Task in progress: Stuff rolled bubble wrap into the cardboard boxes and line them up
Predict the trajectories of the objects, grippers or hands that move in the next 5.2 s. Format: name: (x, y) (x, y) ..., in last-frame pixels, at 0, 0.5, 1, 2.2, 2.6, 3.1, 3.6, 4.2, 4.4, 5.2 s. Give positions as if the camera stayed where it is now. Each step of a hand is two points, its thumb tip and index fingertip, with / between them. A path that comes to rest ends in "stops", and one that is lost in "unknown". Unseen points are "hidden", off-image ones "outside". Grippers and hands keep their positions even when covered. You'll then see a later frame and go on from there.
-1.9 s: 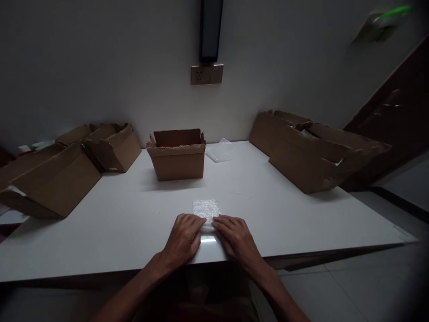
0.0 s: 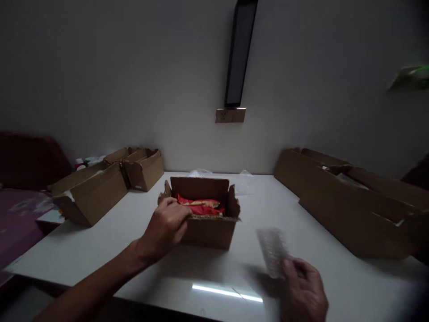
bubble wrap piece: (275, 254) (250, 206) (192, 242) (194, 238) (201, 240) (201, 240) (194, 236) (198, 237) (194, 237) (190, 230)
cardboard box with red snack packets: (201, 216) (199, 245) (197, 248) (201, 239) (201, 238) (201, 238) (198, 237) (203, 237) (205, 237) (207, 237)
left hand: (183, 217)/(191, 221) (160, 262)/(176, 261) (161, 267)/(175, 265) (170, 245)/(179, 247) (154, 249)/(148, 229) (162, 248)/(150, 221) (168, 253)/(155, 227) (167, 255)/(158, 232) (168, 253)/(158, 232) (167, 256)/(158, 231)
right hand: (283, 257)/(287, 257) (263, 214)/(268, 194) (206, 237)/(205, 237) (197, 241)/(195, 241) (277, 251)/(265, 241) (271, 248)/(263, 241) (207, 234)/(205, 236) (209, 224)/(208, 228) (210, 236)/(212, 243) (255, 265)/(254, 254)

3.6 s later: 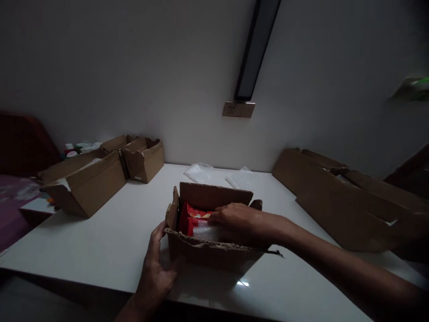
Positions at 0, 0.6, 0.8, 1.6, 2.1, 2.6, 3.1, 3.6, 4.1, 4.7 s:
cardboard box with red snack packets: (213, 234) (215, 234) (215, 232) (217, 233) (226, 229) (114, 197) (115, 185) (112, 187) stops
left hand: (179, 249)/(165, 223) (177, 250)/(165, 227) (177, 248)/(165, 227) (176, 252)/(164, 226) (191, 244)/(181, 224) (115, 236)/(99, 223) (117, 221)/(105, 214) (152, 252)/(155, 234) (238, 249)/(236, 229) (225, 229)/(221, 213)
right hand: (222, 231)/(218, 233) (222, 221)/(219, 225) (224, 233)/(225, 239) (268, 262)/(264, 250) (253, 252)/(247, 241) (151, 198)/(153, 184) (134, 206)/(135, 196) (217, 223)/(212, 213) (261, 217)/(257, 211) (241, 187)/(239, 191)

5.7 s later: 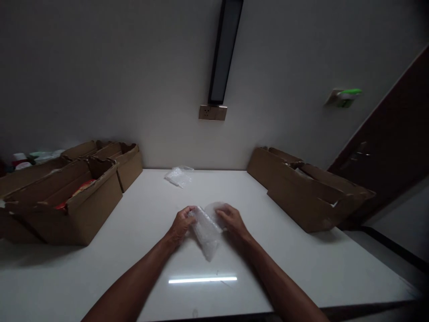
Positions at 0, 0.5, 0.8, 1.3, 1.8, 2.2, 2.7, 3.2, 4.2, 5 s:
bubble wrap piece: (209, 228) (216, 219) (208, 205) (207, 222) (213, 213) (211, 215) (207, 220) (209, 219) (208, 257) (205, 257)
left hand: (198, 221)/(200, 211) (193, 208)/(204, 204) (205, 224)/(205, 221) (202, 225)/(195, 205) (206, 229)/(207, 221) (206, 219)/(202, 234) (191, 253)/(203, 240) (194, 244)/(201, 245) (191, 269)/(195, 253) (190, 261)/(185, 241)
right hand: (215, 210)/(217, 211) (224, 186)/(224, 189) (213, 167)/(212, 168) (212, 182)/(212, 175) (230, 217)/(225, 208) (219, 236)/(216, 222) (214, 236)/(211, 222) (217, 247)/(211, 248) (222, 282)/(217, 264) (217, 268)/(209, 255)

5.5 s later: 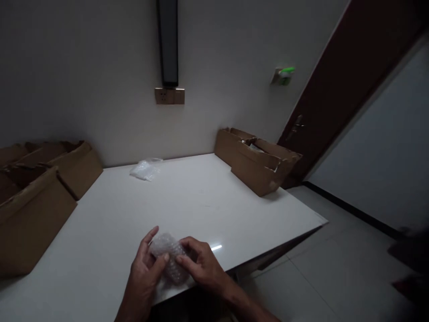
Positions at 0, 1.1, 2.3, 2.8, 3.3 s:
bubble wrap piece: (169, 256) (164, 266) hidden (164, 188) (167, 196)
cardboard box with white snack packet: (263, 166) (194, 196) (173, 198) (180, 200) (181, 197)
left hand: (169, 248)/(160, 228) (159, 260)/(162, 253) (128, 212)/(129, 204) (128, 227)/(130, 223) (134, 217)/(106, 200)
right hand: (177, 257)/(175, 249) (203, 192)/(202, 201) unknown

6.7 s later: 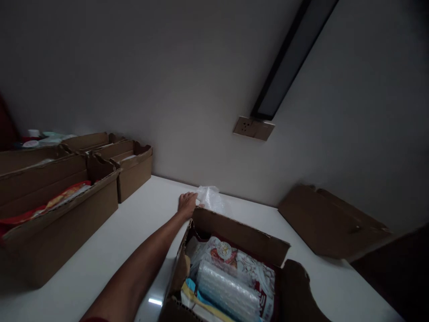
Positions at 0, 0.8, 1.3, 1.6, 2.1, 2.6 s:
cardboard box with white snack packet: (235, 277) (220, 280) (210, 283) (224, 310) (224, 309) (223, 306)
bubble wrap piece: (210, 199) (232, 208) stops

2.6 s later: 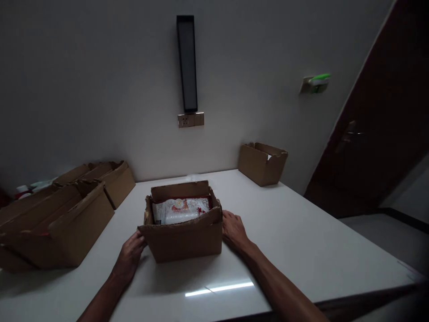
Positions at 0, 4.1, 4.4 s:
cardboard box with white snack packet: (184, 223) (196, 219) (210, 214)
left hand: (146, 238)/(147, 233) (117, 248)/(117, 256) (179, 248)/(171, 219)
right hand: (219, 222)/(216, 219) (231, 232)/(228, 222) (224, 233)/(226, 227)

